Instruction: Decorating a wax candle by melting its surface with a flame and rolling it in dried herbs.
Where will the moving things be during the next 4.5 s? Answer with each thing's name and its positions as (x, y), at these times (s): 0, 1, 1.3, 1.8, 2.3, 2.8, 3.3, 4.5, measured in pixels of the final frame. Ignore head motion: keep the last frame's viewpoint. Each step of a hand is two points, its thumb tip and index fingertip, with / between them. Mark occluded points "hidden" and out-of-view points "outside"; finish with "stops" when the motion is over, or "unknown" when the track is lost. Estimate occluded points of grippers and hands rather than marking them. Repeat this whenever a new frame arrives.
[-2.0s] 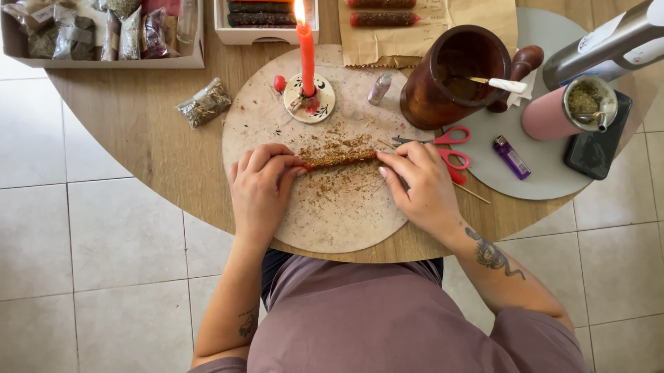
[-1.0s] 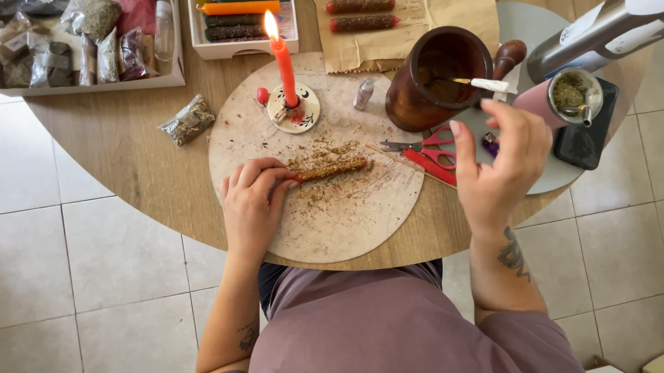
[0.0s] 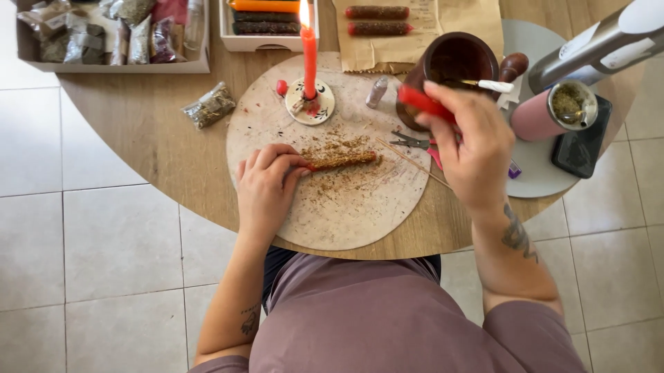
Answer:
plain red candle: (427, 105) (336, 30) (350, 38) (423, 121) (401, 149) (395, 148) (398, 147) (401, 145)
right hand: (418, 112)/(428, 93) (343, 37)/(348, 15) (346, 47)/(355, 18) (407, 117)/(417, 97) (410, 145)/(408, 140) (408, 145)/(402, 139) (414, 142)/(400, 136) (414, 140)/(403, 134)

